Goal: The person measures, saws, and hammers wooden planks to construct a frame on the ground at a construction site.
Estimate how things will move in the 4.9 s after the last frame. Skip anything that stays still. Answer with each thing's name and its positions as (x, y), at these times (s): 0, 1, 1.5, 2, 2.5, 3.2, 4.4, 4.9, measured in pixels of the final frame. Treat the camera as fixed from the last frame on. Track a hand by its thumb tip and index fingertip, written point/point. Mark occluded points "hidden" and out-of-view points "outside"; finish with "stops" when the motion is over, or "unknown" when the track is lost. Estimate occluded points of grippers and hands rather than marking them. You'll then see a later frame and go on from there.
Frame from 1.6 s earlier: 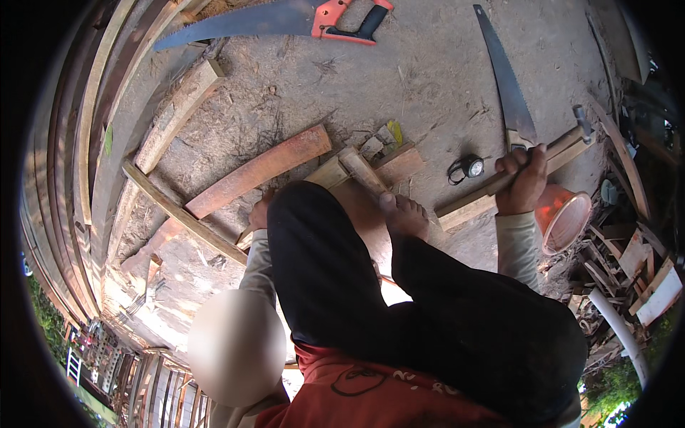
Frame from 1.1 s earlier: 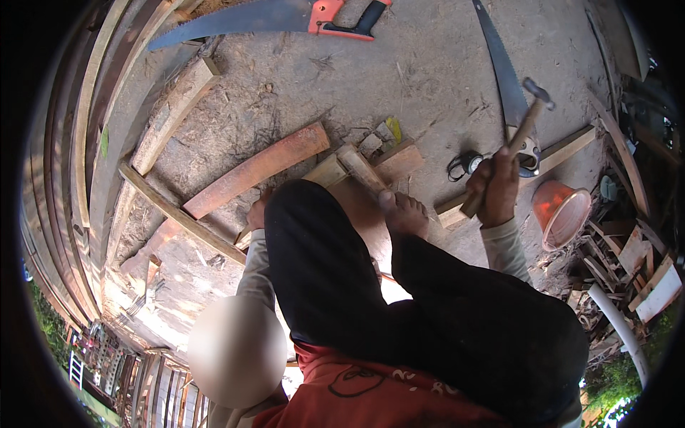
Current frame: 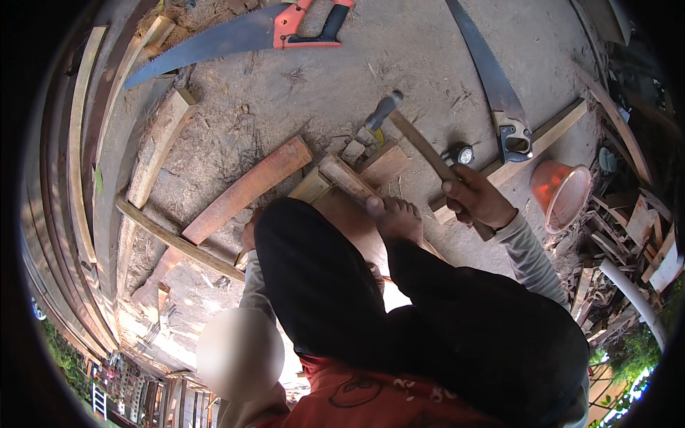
ball-peen hammer with wooden handle: (430, 156) (448, 144) (392, 118) (367, 92) (356, 85) (319, 76) (306, 87) (227, 167)
long pale wooden beam: (182, 246) (182, 246) (182, 246) (221, 253) (230, 248) (223, 242) (208, 261) (221, 260)
left hand: (271, 215)/(264, 210) (275, 211)/(269, 210) (261, 236)/(251, 226) (252, 270)/(256, 269) (252, 263)/(255, 262) (256, 280)/(252, 278) (245, 308)/(238, 310) (252, 324)/(252, 322)
right hand: (447, 177)/(447, 182) (425, 184)/(430, 187) (429, 150)/(409, 118) (395, 88)/(383, 77) (384, 79)/(374, 65) (329, 63)/(308, 64) (302, 71)/(289, 74) (286, 161)/(264, 141)

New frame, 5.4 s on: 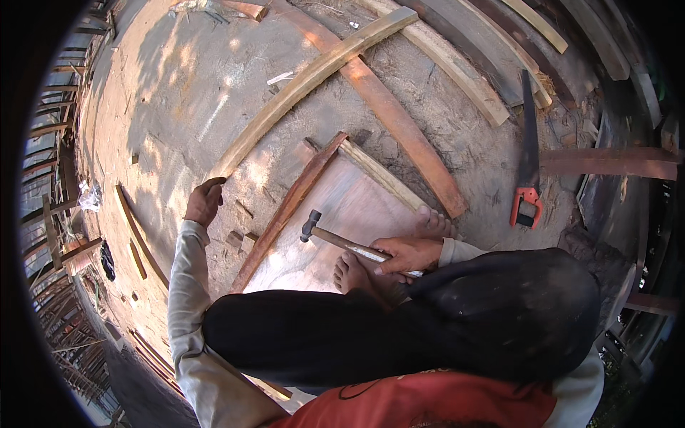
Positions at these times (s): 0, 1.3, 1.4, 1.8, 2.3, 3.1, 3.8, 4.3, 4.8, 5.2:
ball-peen hammer with wooden handle: (359, 249) (367, 220) (367, 224) (365, 230) (368, 222) (380, 234) (454, 154) (444, 150) (435, 150) (369, 212)
left hand: (218, 186)/(223, 181) (378, 179)/(366, 197) (378, 179)/(367, 198) (381, 178)/(372, 200) (377, 181)/(369, 203) (381, 175)/(373, 197) (391, 162)/(383, 176) (393, 154)/(390, 166) (382, 181)/(373, 189) (257, 170)/(260, 164)
right hand: (379, 270)/(377, 264) (373, 248)/(376, 232) (375, 249)/(376, 233) (375, 252)/(373, 233) (377, 248)/(374, 229) (422, 250)/(406, 239) (469, 178)/(468, 186) (462, 186)/(462, 180) (437, 174)/(439, 168) (397, 223)/(378, 209)

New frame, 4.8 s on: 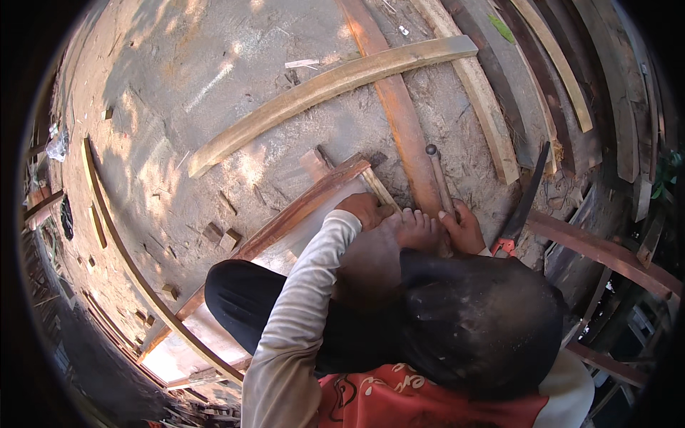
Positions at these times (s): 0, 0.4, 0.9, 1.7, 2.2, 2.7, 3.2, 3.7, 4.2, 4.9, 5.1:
ball-peen hammer with wooden handle: (443, 190) (370, 242) (373, 239) (413, 96) (379, 105) (362, 82) (367, 86) (380, 110) (384, 104) (386, 84) (361, 13)
metal nail: hidden hidden (297, 150) (338, 136) (348, 140) (350, 142) (352, 140) (353, 141) (353, 142) (356, 148) (356, 148)
left hand: (386, 209)/(371, 210) (258, 175)/(261, 166) (302, 159)/(298, 142) (347, 141)/(346, 140) (354, 149)/(351, 149) (355, 150)/(353, 150) (358, 150)/(355, 151) (357, 149)/(355, 150) (359, 150)/(355, 150) (334, 158)/(330, 161) (318, 165)/(317, 175)
right hand: (440, 216)/(441, 206) (397, 260)/(377, 238) (399, 258)/(378, 231) (429, 117)/(411, 100) (384, 111)/(368, 99) (367, 94)/(355, 84) (362, 72)/(354, 58) (371, 98)/(366, 93) (372, 88)/(367, 82) (382, 90)/(379, 92) (359, 14)/(354, 16)

